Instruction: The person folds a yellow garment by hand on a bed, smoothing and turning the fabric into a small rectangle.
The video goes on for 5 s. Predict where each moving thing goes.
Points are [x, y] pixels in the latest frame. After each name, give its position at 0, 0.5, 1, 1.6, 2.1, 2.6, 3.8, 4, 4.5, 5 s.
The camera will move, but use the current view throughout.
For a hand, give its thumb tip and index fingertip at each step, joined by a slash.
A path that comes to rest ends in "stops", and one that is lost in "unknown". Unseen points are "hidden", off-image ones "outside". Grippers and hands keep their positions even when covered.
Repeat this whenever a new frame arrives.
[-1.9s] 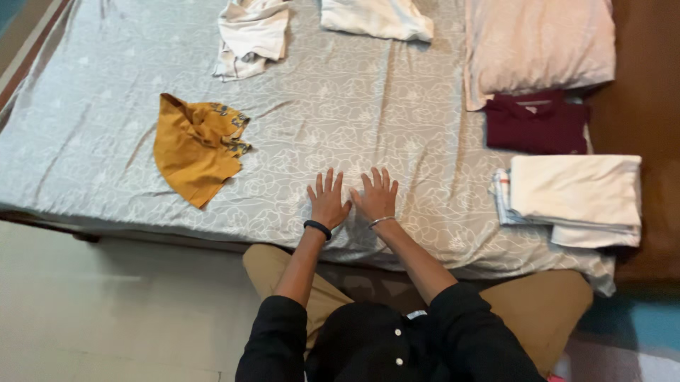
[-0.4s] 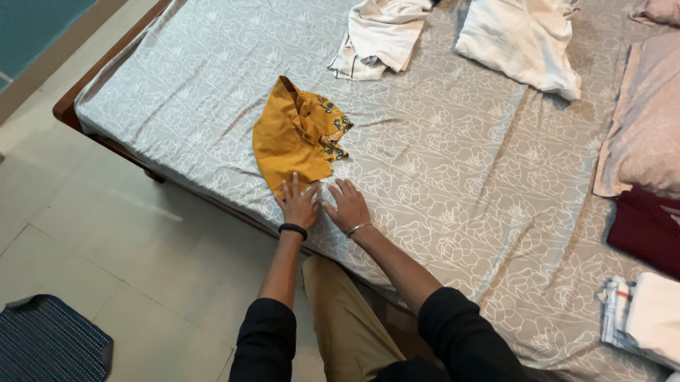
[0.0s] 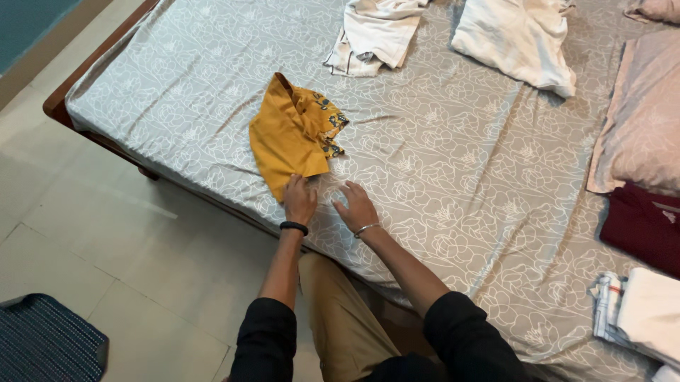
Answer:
yellow floral-print garment: [293, 133] [339, 184] [438, 204] [510, 256] [483, 248] [490, 253] [495, 255] [496, 254] [490, 254] [483, 259]
left hand: [314, 188]/[306, 178] [380, 215]/[381, 214] [458, 256]/[462, 250] [477, 263]/[472, 249] [420, 230]/[412, 227] [428, 240]/[418, 222] [444, 249]/[459, 217] [450, 252]/[473, 218] [447, 224]/[453, 230] [473, 260]/[472, 227]
right hand: [335, 202]/[341, 187] [387, 193]/[377, 194] [472, 205]/[469, 205] [515, 255]/[505, 267] [549, 280]/[570, 278] [507, 252]/[508, 249] [588, 261]/[586, 240] [569, 263]/[565, 247] [533, 280]/[531, 275] [518, 271]/[523, 259]

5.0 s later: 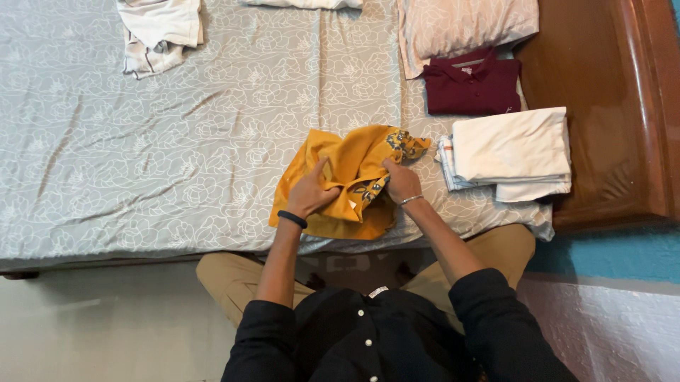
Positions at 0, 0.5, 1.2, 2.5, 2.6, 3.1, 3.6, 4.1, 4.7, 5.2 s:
yellow floral-print garment: [345, 183] [345, 187] [342, 190] [340, 189] [342, 158] [351, 136] [339, 138] [335, 154] [330, 166] [328, 174]
left hand: [337, 188]/[326, 159] [323, 195]/[312, 194] [321, 192]/[320, 184] [301, 143]/[297, 143] [285, 82]/[262, 67] [316, 149]/[297, 142] [242, 152]/[248, 159] [269, 151]/[271, 163] [300, 155]/[292, 134] [274, 119]/[276, 122]
right hand: [384, 176]/[383, 164] [381, 189]/[387, 159] [385, 184]/[381, 173] [370, 139]/[380, 142] [375, 82]/[418, 30] [394, 142]/[418, 131] [405, 139]/[408, 139] [388, 149]/[384, 148] [374, 159]/[379, 137] [373, 112]/[380, 119]

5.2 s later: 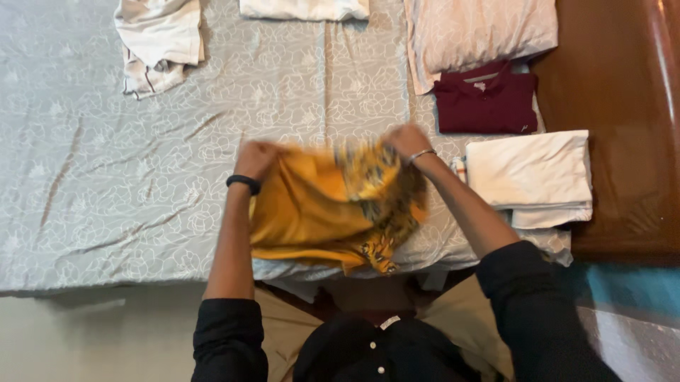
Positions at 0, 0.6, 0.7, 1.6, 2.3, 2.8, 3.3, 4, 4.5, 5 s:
yellow floral-print garment: [335, 204] [329, 150] [331, 151] [325, 155] [327, 158] [327, 146] [328, 145] [319, 123] [325, 134] [329, 142]
left hand: [277, 149]/[279, 150] [283, 186]/[257, 166] [274, 191]/[251, 177] [278, 213]/[271, 204] [275, 226]/[273, 215] [266, 194]/[249, 187] [269, 146]/[264, 151] [312, 175]/[299, 150] [318, 209]/[305, 189] [280, 238]/[259, 230]
right hand: [381, 138]/[389, 144] [392, 167]/[411, 165] [394, 171]/[410, 181] [394, 185]/[393, 182] [425, 187]/[415, 185] [405, 169]/[417, 165] [378, 133]/[387, 140] [345, 158]/[353, 137] [355, 195]/[366, 169] [414, 196]/[435, 185]

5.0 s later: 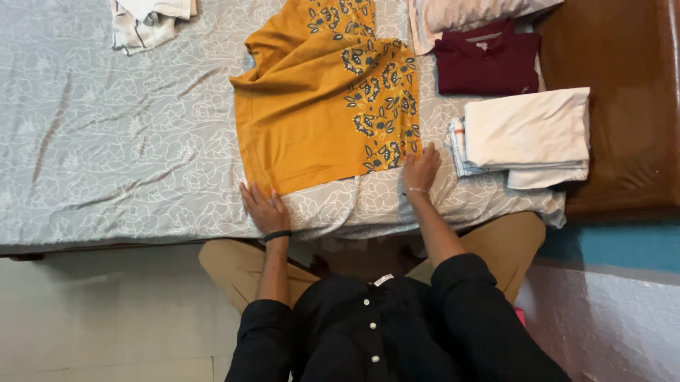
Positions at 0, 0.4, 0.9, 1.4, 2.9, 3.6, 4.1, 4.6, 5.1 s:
yellow floral-print garment: [325, 93] [328, 99] [331, 115] [332, 124] [326, 117] stops
left hand: [276, 191]/[255, 182] [258, 191]/[242, 182] [241, 208]/[244, 194] [248, 216]/[248, 204] [334, 184]/[330, 164] [309, 174]/[294, 153] [280, 158]/[258, 140] [267, 146]/[241, 131] [270, 155]/[244, 142]
right hand: [411, 152]/[432, 142] [416, 153]/[424, 160] [443, 167]/[444, 175] [442, 183]/[447, 186] [395, 161]/[415, 141] [397, 173]/[420, 154] stops

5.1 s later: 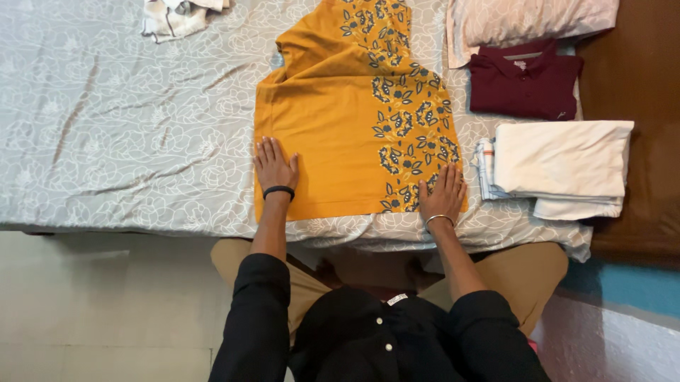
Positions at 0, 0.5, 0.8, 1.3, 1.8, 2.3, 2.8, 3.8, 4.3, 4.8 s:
left hand: [295, 154]/[271, 138] [301, 174]/[280, 159] stops
right hand: [422, 182]/[448, 165] [424, 183]/[450, 166] [403, 176]/[427, 159] [356, 182]/[366, 160] [356, 182]/[366, 160] [356, 182]/[366, 162] [356, 183]/[366, 161] [355, 183]/[366, 162] [348, 183]/[350, 159] [344, 174]/[349, 153]

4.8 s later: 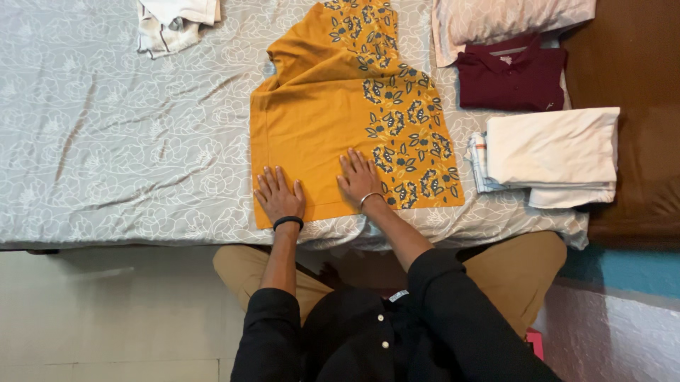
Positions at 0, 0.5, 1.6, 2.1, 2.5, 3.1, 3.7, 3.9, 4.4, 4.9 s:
left hand: [297, 181]/[275, 167] [296, 182]/[274, 168] [295, 180]/[274, 165] [294, 181]/[272, 166] [296, 181]/[274, 166] [298, 181]/[278, 166] [296, 186]/[274, 171] [292, 189]/[270, 176] [281, 198]/[261, 189] [270, 206]/[253, 213]
right hand: [340, 177]/[343, 155] [340, 177]/[345, 154] [341, 179]/[346, 157] [340, 179]/[346, 156] [343, 179]/[348, 156] [345, 179]/[350, 156] [385, 175]/[395, 152] [409, 177]/[421, 154] [440, 185]/[449, 170] [457, 183]/[471, 194]

